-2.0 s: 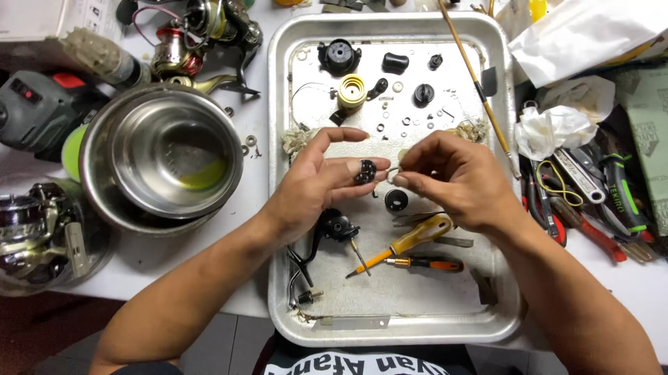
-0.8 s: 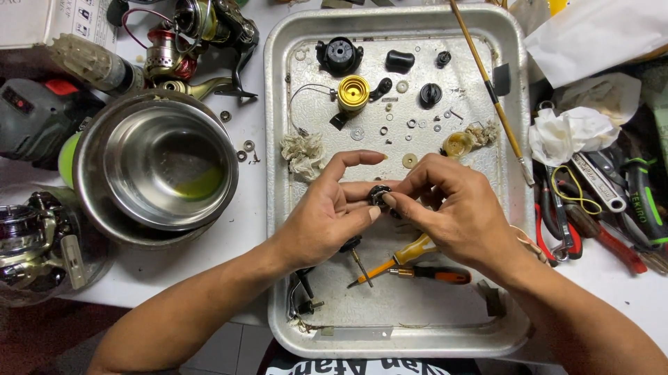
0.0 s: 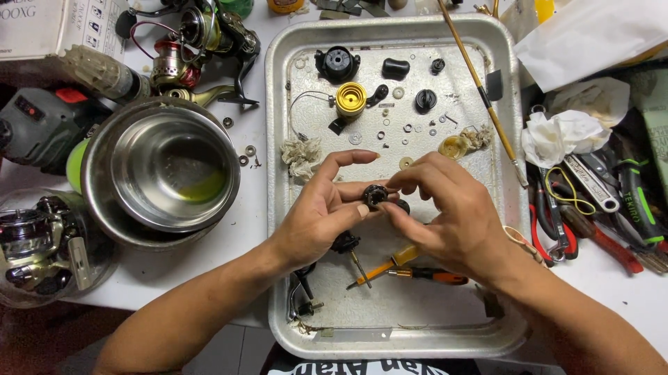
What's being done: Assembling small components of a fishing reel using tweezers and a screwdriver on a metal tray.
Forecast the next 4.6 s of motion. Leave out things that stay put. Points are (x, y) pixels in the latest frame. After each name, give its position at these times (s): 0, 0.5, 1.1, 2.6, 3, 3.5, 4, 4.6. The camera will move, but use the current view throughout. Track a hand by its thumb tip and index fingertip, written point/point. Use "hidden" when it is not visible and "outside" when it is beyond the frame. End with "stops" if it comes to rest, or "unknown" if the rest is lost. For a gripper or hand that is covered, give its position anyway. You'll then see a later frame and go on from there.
small black round roller clutch: (375, 196) (375, 197) (369, 191) (386, 193) (363, 166) (365, 172) (354, 169) (376, 189)
metal tweezers: (416, 231) (416, 231) (416, 231) (416, 231) (416, 231) (411, 228) (412, 229) (427, 200)
left hand: (372, 207)/(377, 159) (370, 207)/(378, 161) (368, 192)/(371, 158) (370, 192)/(382, 161) (348, 165)/(361, 147) (350, 173)/(363, 155) (357, 187)/(371, 172) (363, 187)/(373, 175)
right hand: (385, 205)/(392, 186) (374, 208)/(386, 190) (413, 202)/(431, 183) (384, 214)/(392, 174) (425, 223)/(448, 219) (419, 224)/(435, 228) (422, 226)/(438, 226) (424, 207)/(431, 193)

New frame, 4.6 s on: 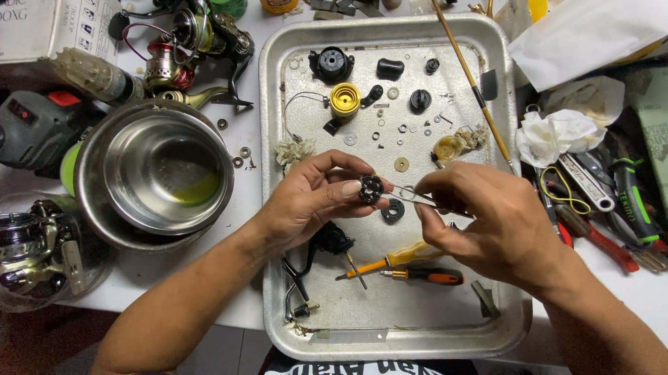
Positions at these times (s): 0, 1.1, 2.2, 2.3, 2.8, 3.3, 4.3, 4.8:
small black round roller clutch: (369, 190) (374, 197) (376, 203) stops
metal tweezers: (420, 201) (408, 212) (409, 220) (410, 220) (410, 222) (417, 219) (417, 223) (414, 225)
left hand: (356, 188)/(366, 175) (361, 207)/(367, 186) (365, 219)/(369, 189) (365, 222)/(371, 190) (367, 222)/(368, 192) (364, 219)/(366, 192) (362, 224)/(369, 188) (366, 225)/(374, 192)
right hand: (417, 207)/(424, 194) (404, 220)/(407, 204) (404, 227)/(405, 212) (406, 228)/(407, 214) (406, 229)/(408, 215) (416, 228)/(416, 209) (416, 228)/(414, 216) (413, 232)/(412, 218)

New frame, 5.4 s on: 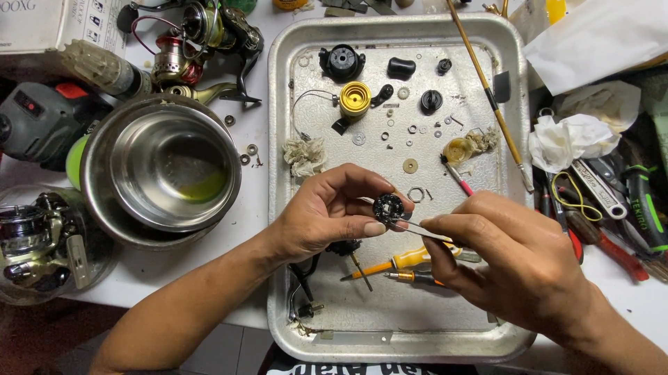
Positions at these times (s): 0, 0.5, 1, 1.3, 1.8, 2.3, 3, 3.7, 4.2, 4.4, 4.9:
small black round roller clutch: (388, 208) (384, 208) (377, 210) (380, 214) (382, 215) (382, 215) (383, 210) (384, 207) (382, 210) (384, 213) (389, 227)
metal tweezers: (426, 231) (430, 225) (425, 231) (420, 231) (421, 233) (426, 231) (431, 220) (418, 232) (407, 240) (390, 246) (385, 254)
left hand: (379, 231)/(387, 196) (375, 230)/(389, 193) (377, 236)/(382, 195) (380, 239)/(387, 200) (380, 240)/(386, 201) (380, 239)/(388, 201) (376, 233)/(400, 188) (372, 224)/(395, 180) (368, 223)/(399, 181) (371, 226)/(393, 187) (374, 238)/(394, 206)
right hand: (427, 238)/(429, 226) (434, 230)/(436, 218) (424, 237)/(428, 223) (420, 240)/(426, 224) (420, 241)/(423, 226) (427, 240)/(430, 222) (428, 229)/(428, 209) (414, 243)/(408, 226) (410, 248)/(405, 229) (404, 252)/(388, 230) (404, 267)/(395, 245)

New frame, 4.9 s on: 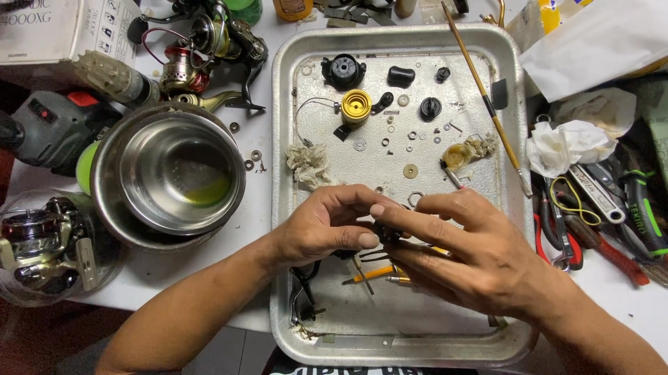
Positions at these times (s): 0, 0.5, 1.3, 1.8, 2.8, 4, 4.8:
metal tweezers: (384, 256) (386, 255) (417, 259) (424, 236) (428, 231) (423, 234) (425, 237)
right hand: (403, 269)/(395, 247) (404, 265)/(399, 249) (431, 260)/(418, 242) (425, 245)/(427, 230) (428, 236)/(433, 223) (421, 240)/(420, 226) (427, 244)/(426, 232)

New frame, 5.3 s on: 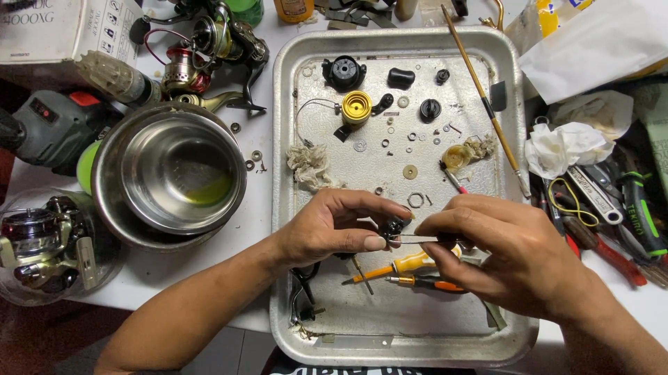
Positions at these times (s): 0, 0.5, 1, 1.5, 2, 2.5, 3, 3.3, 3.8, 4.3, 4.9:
small black round roller clutch: (391, 227) (387, 217) (380, 208) (377, 208) (380, 210) (382, 211) (385, 216) (383, 214) (386, 218) (384, 213) (375, 193)
metal tweezers: (426, 239) (432, 228) (444, 187) (434, 205) (426, 222) (427, 220) (427, 223) (429, 222) (429, 227) (436, 224) (437, 227)
left hand: (380, 243)/(403, 215) (374, 232)/(401, 204) (368, 223)/(391, 195) (369, 224)/(384, 193) (374, 230)/(383, 196) (375, 232)/(383, 196) (378, 236)/(392, 199) (376, 233)/(390, 199) (377, 237)/(399, 204) (374, 229)/(393, 200) (364, 207)/(384, 179)
right hand: (425, 246)/(422, 232) (435, 235)/(430, 224) (444, 197)/(445, 178) (425, 212)/(435, 200) (424, 230)/(430, 219) (427, 232)/(428, 218) (426, 232)/(426, 222) (431, 231)/(432, 222) (430, 238)/(427, 225) (435, 237)/(435, 221) (439, 236)/(452, 221)

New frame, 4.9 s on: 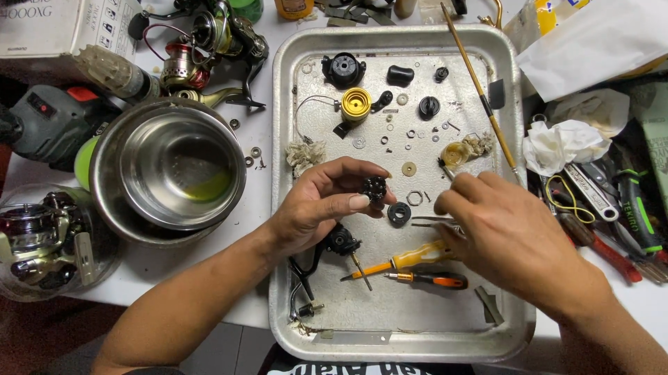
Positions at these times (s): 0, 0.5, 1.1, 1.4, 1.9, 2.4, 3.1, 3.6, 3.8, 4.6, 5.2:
yellow-handled screwdriver: (404, 260) (403, 264) (495, 228) (477, 234) (481, 229) (490, 233) (477, 224) (454, 194) (428, 205) (423, 211) (437, 209)
left hand: (364, 203)/(383, 175) (357, 202)/(382, 175) (354, 201)/(378, 175) (356, 205)/(382, 180) (356, 209)/(384, 182) (356, 207)/(383, 181) (355, 209)/(386, 185) (358, 211)/(387, 185) (364, 210)/(392, 187) (367, 214)/(390, 176) (368, 218)/(391, 176)
right hand: (438, 233)/(451, 217) (415, 261)/(428, 255) (515, 244)/(522, 216) (499, 245)/(498, 223) (499, 243)/(500, 219) (508, 247)/(513, 215) (501, 236)/(499, 215) (469, 209)/(463, 185) (449, 219)/(441, 201) (443, 223)/(433, 207) (460, 222)/(446, 200)

